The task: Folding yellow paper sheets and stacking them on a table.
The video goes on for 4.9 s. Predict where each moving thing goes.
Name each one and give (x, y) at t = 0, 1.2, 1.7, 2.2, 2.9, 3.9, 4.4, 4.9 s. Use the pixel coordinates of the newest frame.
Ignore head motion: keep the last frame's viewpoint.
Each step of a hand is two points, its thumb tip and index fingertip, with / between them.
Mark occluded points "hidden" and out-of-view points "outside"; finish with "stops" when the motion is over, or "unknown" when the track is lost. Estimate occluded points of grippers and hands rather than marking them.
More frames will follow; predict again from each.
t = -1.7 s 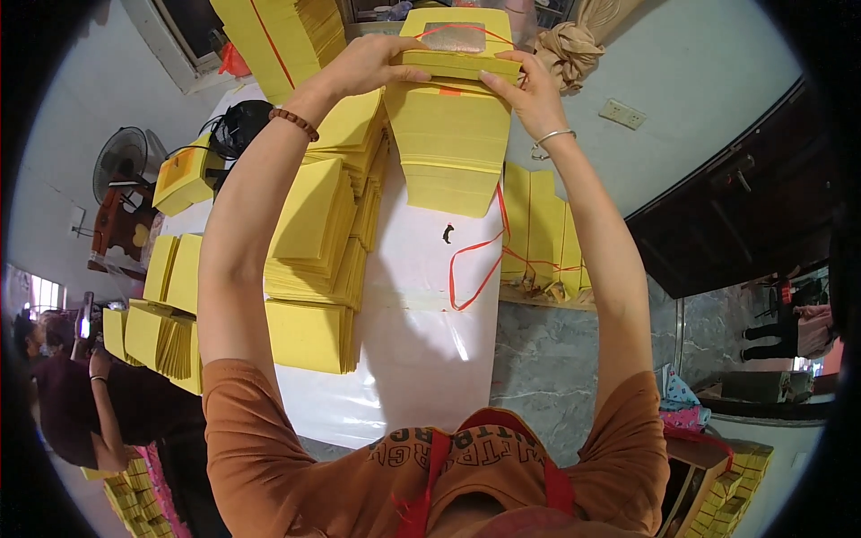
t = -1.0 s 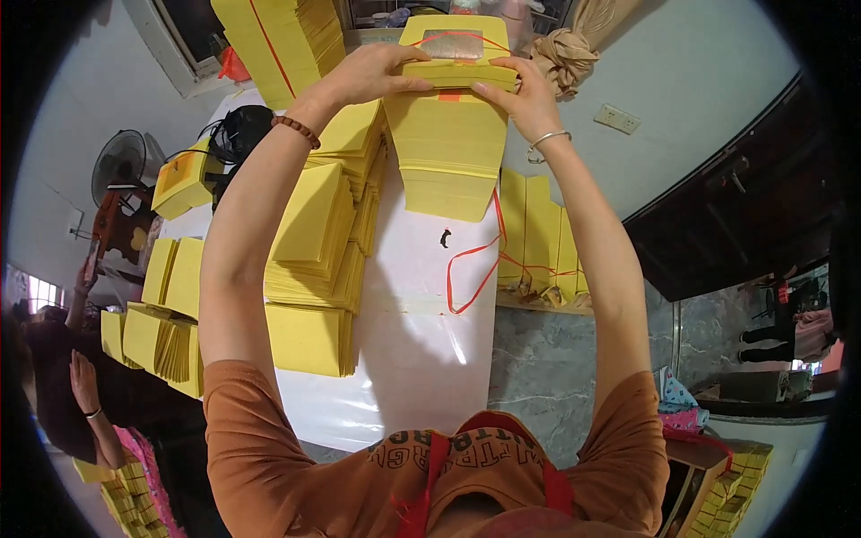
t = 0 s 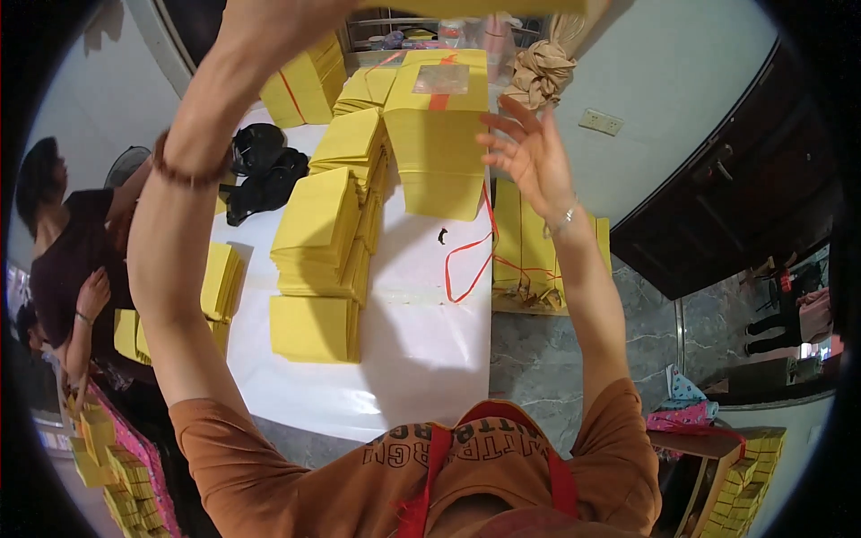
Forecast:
stack of yellow paper sheets with silver foil: (464, 7) (426, 372) (424, 376) (428, 379) (425, 391) (426, 386) stops
left hand: outside (384, 378)/(377, 359) (384, 367)/(376, 348) (390, 371)/(387, 347) (422, 420)/(410, 375) (428, 421)/(416, 377) (412, 421)/(415, 397) (408, 404)/(407, 399)
right hand: (544, 110)/(502, 99) (462, 346)/(452, 343) (465, 354)/(478, 334) (479, 363)/(483, 341) (479, 406)/(469, 387) (489, 388)/(472, 364) (449, 416)/(457, 393) (460, 410)/(463, 388)

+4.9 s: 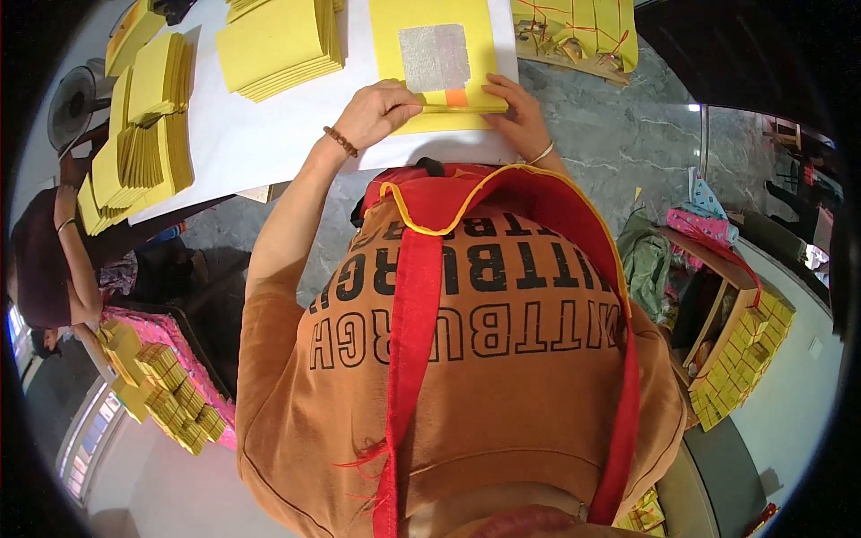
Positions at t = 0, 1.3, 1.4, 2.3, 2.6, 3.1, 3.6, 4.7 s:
folded yellow paper bundle: (435, 59) (434, 59) (434, 58) (435, 55) (439, 80) (440, 56) stops
left hand: (415, 109)/(412, 107) (413, 106)/(414, 108) (413, 106)/(413, 107) (391, 97)/(407, 74) (393, 120)/(408, 101) (400, 65)/(393, 78) (400, 64)/(390, 82) (452, 79)/(454, 46)
right hand: (484, 119)/(484, 90) (477, 130)/(487, 81) (478, 129)/(488, 81) (484, 100)/(489, 67) (491, 114)/(475, 100) (483, 80)/(485, 57) (469, 80)/(482, 57) (468, 79)/(486, 44)

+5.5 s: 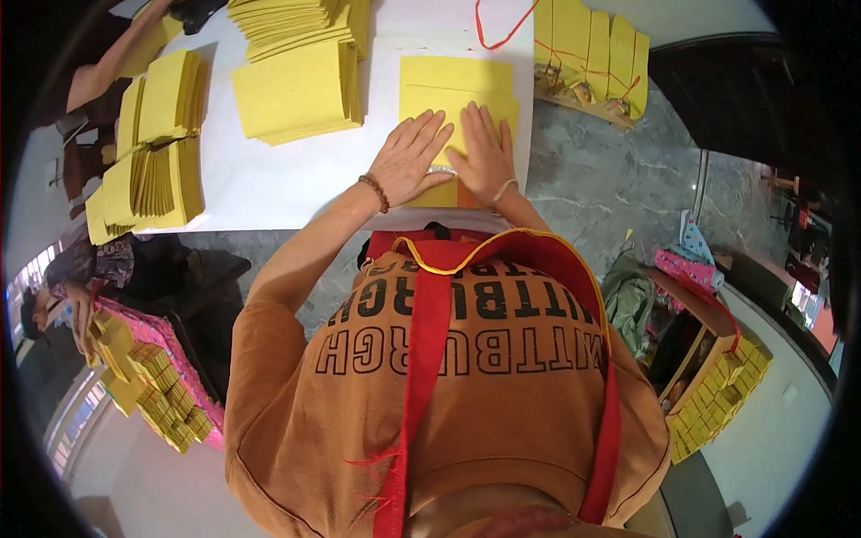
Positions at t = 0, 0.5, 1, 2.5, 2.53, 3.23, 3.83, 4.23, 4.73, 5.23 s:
folded yellow paper bundle: (457, 126) (459, 109) (302, 85) (298, 92) stops
folded yellow paper bundle: hidden hidden hidden (454, 131) (454, 132) (453, 132) (454, 132) (455, 133) (458, 138) (456, 152)
left hand: (448, 171)/(447, 123) (464, 148)/(468, 113) (290, 102)/(295, 65) (436, 200)/(440, 185) (436, 198)/(439, 185) (431, 175)/(428, 174) (436, 200)/(455, 185) (436, 201)/(448, 181) (434, 172)/(432, 158) (400, 176)/(427, 167)
right hand: (450, 152)/(463, 113) (552, 109)/(550, 89) (527, 122)/(519, 110) (485, 161)/(487, 155) (487, 160)/(488, 155) (500, 159)/(491, 147) (489, 174)/(489, 153) (494, 172)/(492, 149) (493, 166)/(494, 145) (497, 180)/(494, 161)

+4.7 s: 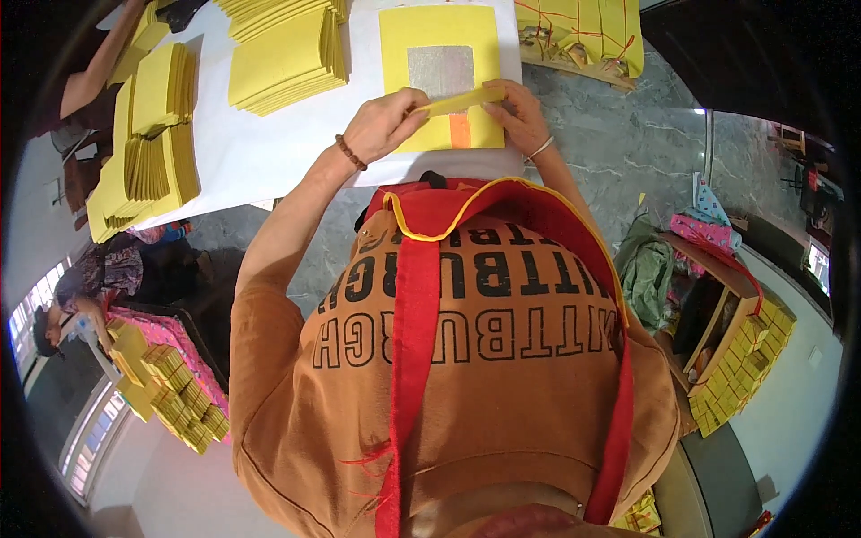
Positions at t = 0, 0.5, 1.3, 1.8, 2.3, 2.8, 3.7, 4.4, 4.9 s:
folded yellow paper bundle: (445, 83) (445, 97) (439, 89) (439, 89) (438, 87) (435, 87) (433, 85) (427, 53) (294, 49)
left hand: (423, 117)/(419, 104) (390, 127)/(416, 114) (403, 94)/(388, 104) (399, 88)/(388, 102) (393, 102)/(378, 95) (468, 120)/(466, 81) (445, 102)/(435, 61) (402, 75)/(415, 42) (278, 80)/(289, 47)
right hand: (486, 110)/(485, 91) (492, 124)/(486, 104) (480, 109)/(488, 78) (479, 107)/(490, 79) (478, 108)/(481, 86) (475, 107)/(479, 87) (433, 110)/(439, 71) (546, 60)/(531, 48) (528, 73)/(513, 67)

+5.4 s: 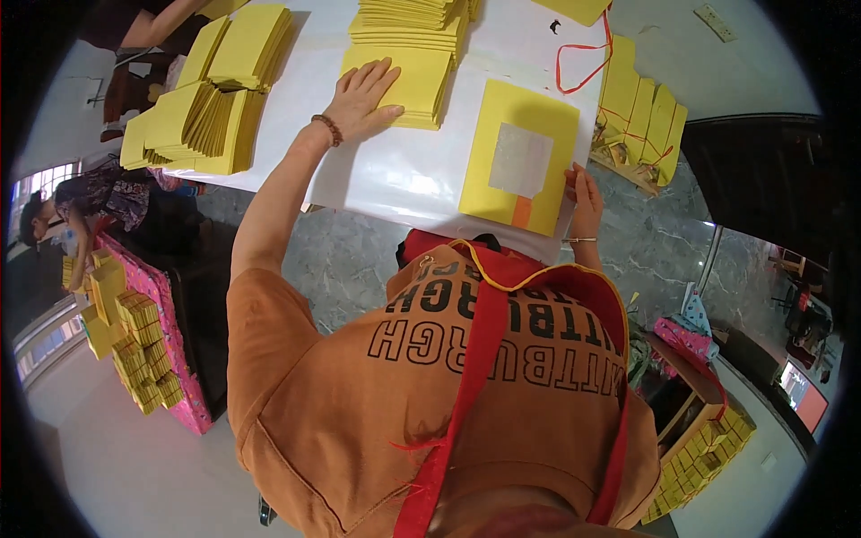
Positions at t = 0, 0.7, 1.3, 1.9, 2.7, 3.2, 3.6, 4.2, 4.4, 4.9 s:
left hand: (398, 110)/(395, 72) (438, 117)/(443, 104) (489, 191)/(490, 182) (474, 180)/(493, 159) (480, 160)/(468, 165) (480, 157)/(465, 163) (496, 168)/(488, 148) (519, 195)/(531, 163) (513, 189)/(529, 162) (501, 209)/(519, 164)
right hand: (581, 175)/(574, 165) (547, 196)/(552, 183) (563, 189)/(543, 187) (545, 195)/(549, 185) (546, 191)/(549, 193) (550, 187)/(560, 172) (549, 185)/(561, 172) (519, 195)/(534, 174) (491, 213)/(507, 181) (511, 198)/(526, 162)

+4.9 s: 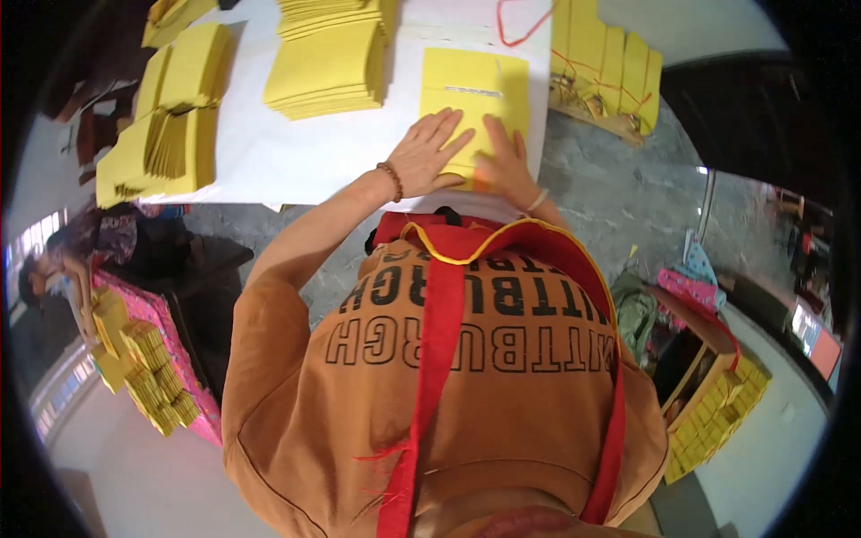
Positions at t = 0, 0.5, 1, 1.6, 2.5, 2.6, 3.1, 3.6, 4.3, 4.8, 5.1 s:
folded yellow paper bundle: (472, 129) (471, 115) (328, 58) (334, 55) (330, 57) (330, 57) (328, 57) stops
left hand: (460, 176)/(470, 126) (455, 137)/(474, 101) (315, 75)/(327, 45) (322, 93)/(333, 59) (314, 91)/(312, 61) (313, 90)/(312, 60) (312, 91)/(322, 64) (317, 94)/(324, 60) (315, 87)/(322, 58) stops
right hand: (469, 163)/(480, 124) (599, 113)/(580, 89) (401, 62)/(397, 48) (369, 81)/(370, 70) (370, 94)/(362, 65) (371, 93)/(364, 64) (374, 93)/(358, 61) (372, 85)/(361, 58) (377, 100)/(374, 51) (364, 94)/(345, 50) (363, 92)/(347, 47)

